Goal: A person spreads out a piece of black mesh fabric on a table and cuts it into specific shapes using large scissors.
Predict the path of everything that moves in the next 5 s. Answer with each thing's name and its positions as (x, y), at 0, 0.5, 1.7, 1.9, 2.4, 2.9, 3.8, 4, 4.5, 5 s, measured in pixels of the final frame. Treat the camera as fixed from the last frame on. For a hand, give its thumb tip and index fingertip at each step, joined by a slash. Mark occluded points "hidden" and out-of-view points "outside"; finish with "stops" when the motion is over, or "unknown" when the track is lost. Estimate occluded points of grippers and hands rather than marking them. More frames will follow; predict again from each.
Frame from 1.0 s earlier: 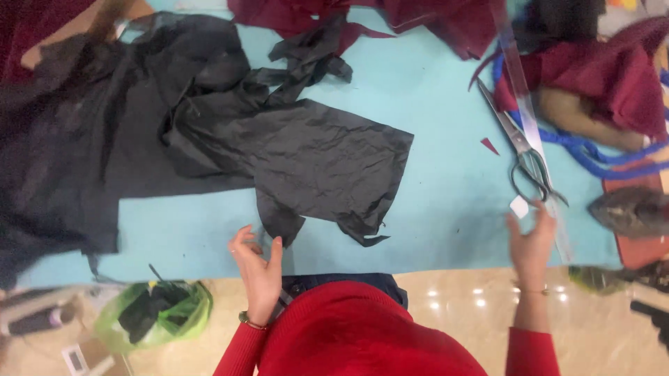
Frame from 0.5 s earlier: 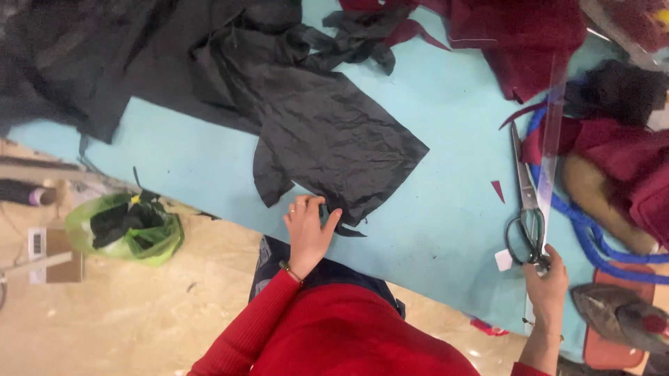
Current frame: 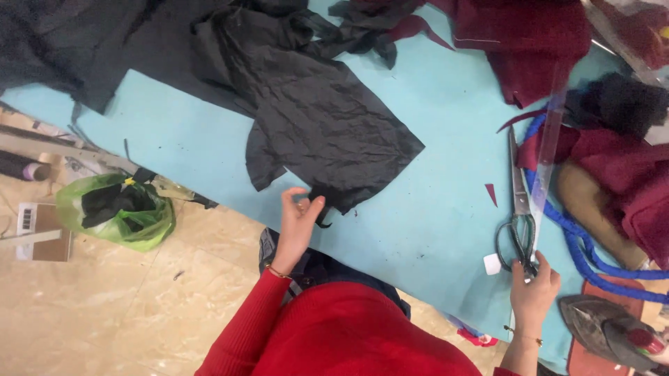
large tailor's scissors: (520, 209) (517, 208) (398, 277) (380, 260) (400, 263) (424, 248) (406, 220) (407, 221) (390, 205) (387, 201)
left hand: (319, 199)/(307, 194) (322, 214)/(301, 192) (317, 214)/(306, 204) (317, 215)/(305, 206) (287, 201)/(277, 192) (348, 228)/(348, 211) (346, 222)/(355, 214) stops
right hand: (517, 264)/(538, 253) (518, 260)/(539, 242) (415, 294)/(385, 271) (391, 276)/(372, 249) (421, 285)/(397, 257) (458, 254)/(423, 248) (417, 239)/(402, 212) (414, 233)/(393, 211) (397, 212)/(384, 202) (391, 209)/(378, 198)

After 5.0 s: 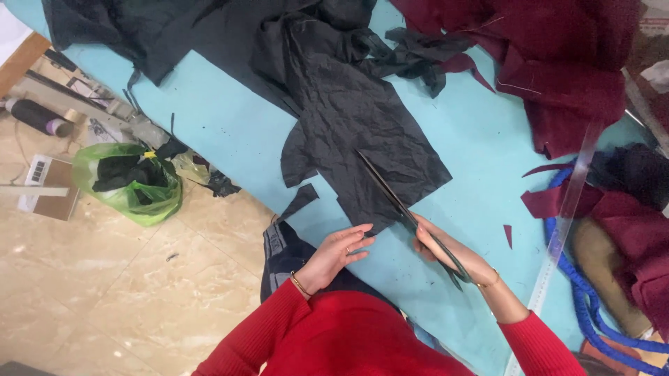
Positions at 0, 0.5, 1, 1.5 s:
large tailor's scissors: (410, 218) (421, 232) (319, 249) hidden
left hand: (363, 233)/(371, 226) (355, 247)/(361, 232) (300, 190)/(294, 190) (300, 168)/(298, 164)
right hand: (415, 226)/(401, 214) (431, 246)/(410, 223) (301, 302)/(300, 272) unknown

